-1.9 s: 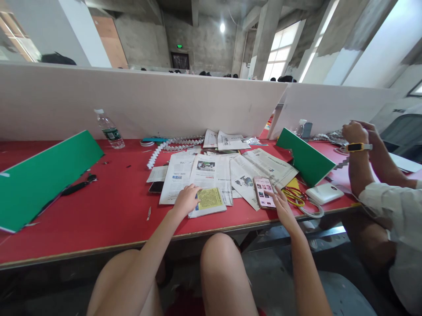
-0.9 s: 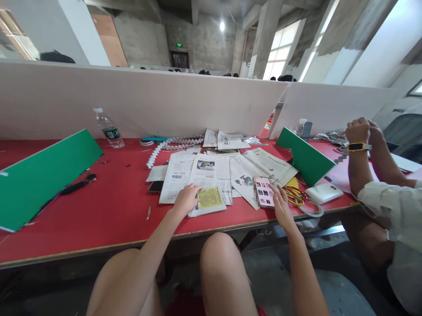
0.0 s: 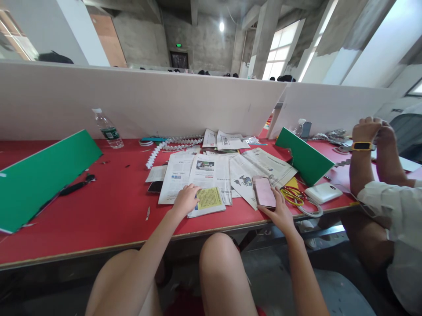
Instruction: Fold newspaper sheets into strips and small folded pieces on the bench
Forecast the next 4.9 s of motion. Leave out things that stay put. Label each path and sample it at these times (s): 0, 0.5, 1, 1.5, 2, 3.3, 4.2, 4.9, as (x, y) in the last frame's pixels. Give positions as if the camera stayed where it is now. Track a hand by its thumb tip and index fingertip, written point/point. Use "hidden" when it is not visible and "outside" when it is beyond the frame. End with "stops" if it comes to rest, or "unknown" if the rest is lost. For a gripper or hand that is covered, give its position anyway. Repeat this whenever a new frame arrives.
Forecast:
folded newspaper with yellow panel: (206, 201) (210, 212) (213, 213) (212, 210) (215, 201) (211, 204) stops
left hand: (197, 199)/(202, 189) (207, 194)/(208, 197) (208, 200)/(208, 200) (211, 194)/(213, 198) (193, 184)/(195, 186) (206, 187)/(207, 191) stops
right hand: (259, 204)/(271, 187) (220, 201)/(220, 189) (215, 199)/(214, 199) (217, 195)/(214, 196) (226, 189)/(221, 190) (257, 187)/(250, 188) (282, 187)/(270, 190) (281, 187)/(275, 197)

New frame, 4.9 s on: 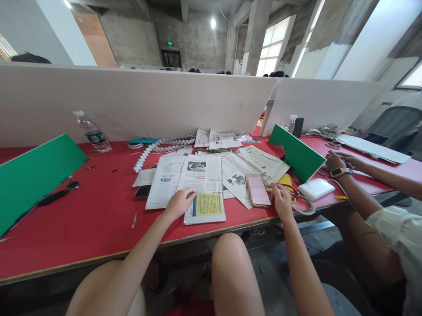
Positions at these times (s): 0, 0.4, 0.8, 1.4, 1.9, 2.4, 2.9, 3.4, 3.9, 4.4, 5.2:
folded newspaper with yellow panel: (204, 207) (205, 207) (205, 207) (205, 208) (205, 208) (202, 202) (198, 204) (198, 208) stops
left hand: (196, 193)/(198, 196) (197, 194)/(198, 197) (197, 194)/(198, 198) (197, 195)/(198, 199) (197, 195)/(198, 199) (193, 189)/(198, 189) (186, 192)/(191, 193) (184, 195)/(191, 196) stops
right hand: (272, 186)/(267, 197) (273, 184)/(266, 196) (273, 184)/(262, 184) (268, 184)/(260, 186) stops

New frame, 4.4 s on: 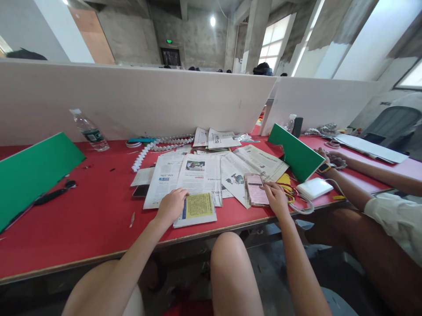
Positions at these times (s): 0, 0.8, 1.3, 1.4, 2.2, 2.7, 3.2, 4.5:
left hand: (183, 197)/(189, 198) (183, 197)/(189, 198) (183, 194)/(189, 195) (180, 190)/(187, 189) (199, 201)/(197, 200) stops
right hand: (266, 186)/(259, 187) (270, 187)/(261, 187) (269, 187)/(261, 189) (269, 187)/(260, 188) (268, 185)/(261, 189) (264, 186)/(258, 187) (264, 186)/(259, 187) (268, 192)/(267, 183)

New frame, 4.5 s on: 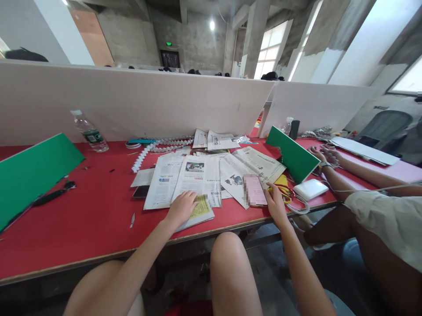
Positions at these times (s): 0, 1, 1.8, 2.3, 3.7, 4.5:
right hand: (266, 193)/(265, 184) (259, 198)/(255, 195) (267, 189)/(260, 187) (261, 189)/(258, 182) (250, 203)/(264, 180) (267, 189)/(258, 187)

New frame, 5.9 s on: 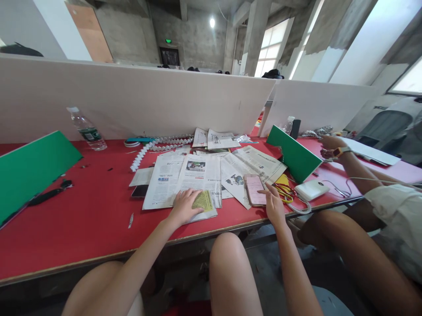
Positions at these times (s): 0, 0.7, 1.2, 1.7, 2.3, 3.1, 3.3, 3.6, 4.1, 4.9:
smartphone with pink screen: (255, 190) (255, 190) (255, 190) (255, 190) (255, 190) (256, 188) (256, 187) (277, 185) (285, 190) (285, 190)
left hand: (202, 207)/(203, 192) (202, 208)/(203, 192) (202, 208)/(203, 192) (194, 196)/(208, 186) (195, 205)/(199, 198) (193, 207)/(191, 198) (193, 207)/(191, 198) (192, 207)/(191, 198) (191, 197)/(193, 194) (184, 187)/(185, 192)
right hand: (267, 191)/(257, 191) (262, 191)/(257, 185) (268, 195)/(270, 181) (269, 201)/(265, 184) (269, 190)/(267, 184) (251, 196)/(263, 182) (254, 193)/(264, 179) (275, 193)/(286, 180) (196, 192)/(196, 188) (198, 182)/(196, 184)

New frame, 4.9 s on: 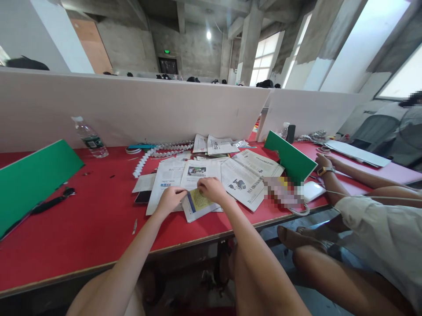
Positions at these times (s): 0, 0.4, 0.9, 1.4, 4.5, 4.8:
smartphone with pink screen: (283, 192) (283, 192) (283, 192) (283, 192) hidden (274, 185)
right hand: (201, 187)/(198, 189) (207, 187)/(205, 189) (206, 190)/(204, 191) (215, 191)/(214, 190) unknown

